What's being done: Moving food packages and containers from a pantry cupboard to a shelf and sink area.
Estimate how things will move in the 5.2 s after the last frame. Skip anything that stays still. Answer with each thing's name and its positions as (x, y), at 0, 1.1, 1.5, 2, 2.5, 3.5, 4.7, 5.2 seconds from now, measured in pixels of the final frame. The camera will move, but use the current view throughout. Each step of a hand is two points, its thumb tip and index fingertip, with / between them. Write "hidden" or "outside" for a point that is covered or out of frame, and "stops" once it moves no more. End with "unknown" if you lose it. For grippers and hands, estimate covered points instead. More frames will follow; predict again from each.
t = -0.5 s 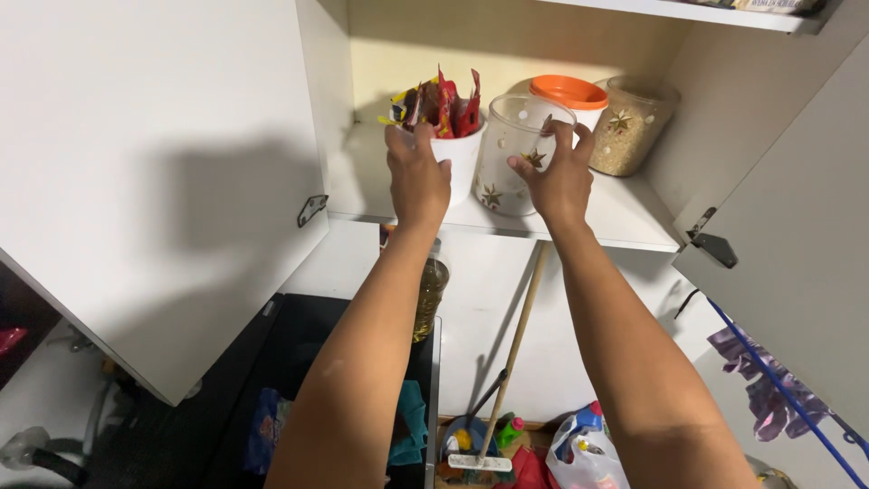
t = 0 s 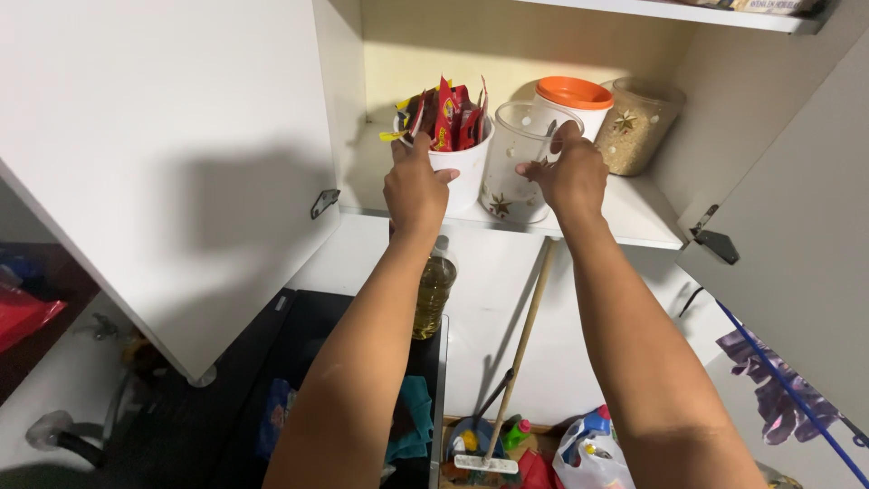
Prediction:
white tub of red and yellow sachets: (447, 160) (177, 244) outside outside hidden hidden hidden hidden
clear star-patterned container with spoon: (527, 163) (341, 185) (169, 283) outside outside hidden outside outside
left hand: (451, 171)/(426, 143) (211, 227)/(124, 204) outside outside unknown
right hand: (521, 169)/(555, 150) (362, 208)/(400, 173) (216, 287)/(241, 235) outside outside outside outside outside

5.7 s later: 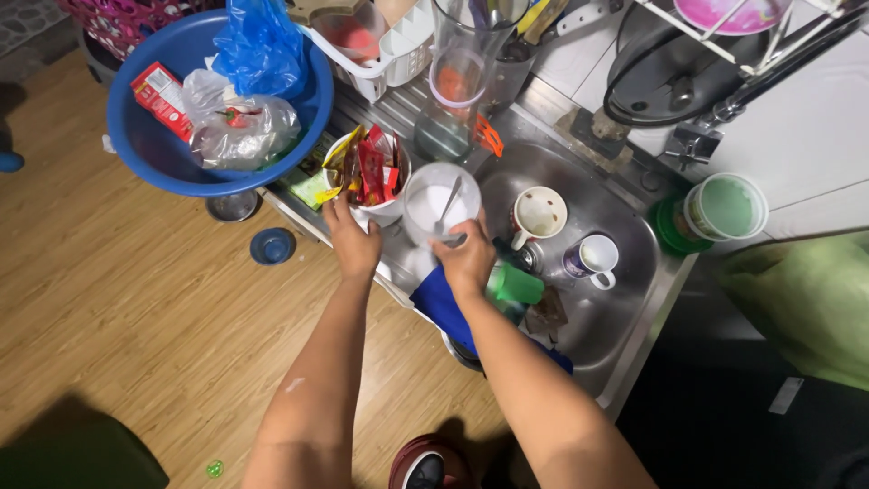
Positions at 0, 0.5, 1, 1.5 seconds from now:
clear star-patterned container with spoon: (440, 204) (440, 181) (450, 179) (450, 179)
left hand: (371, 224)/(345, 191) (389, 231)/(354, 188) (405, 237)/(373, 190) (454, 267)/(453, 238)
right hand: (432, 243)/(454, 234) (438, 211)/(461, 179) (448, 206)/(469, 171) (515, 244)/(541, 212)

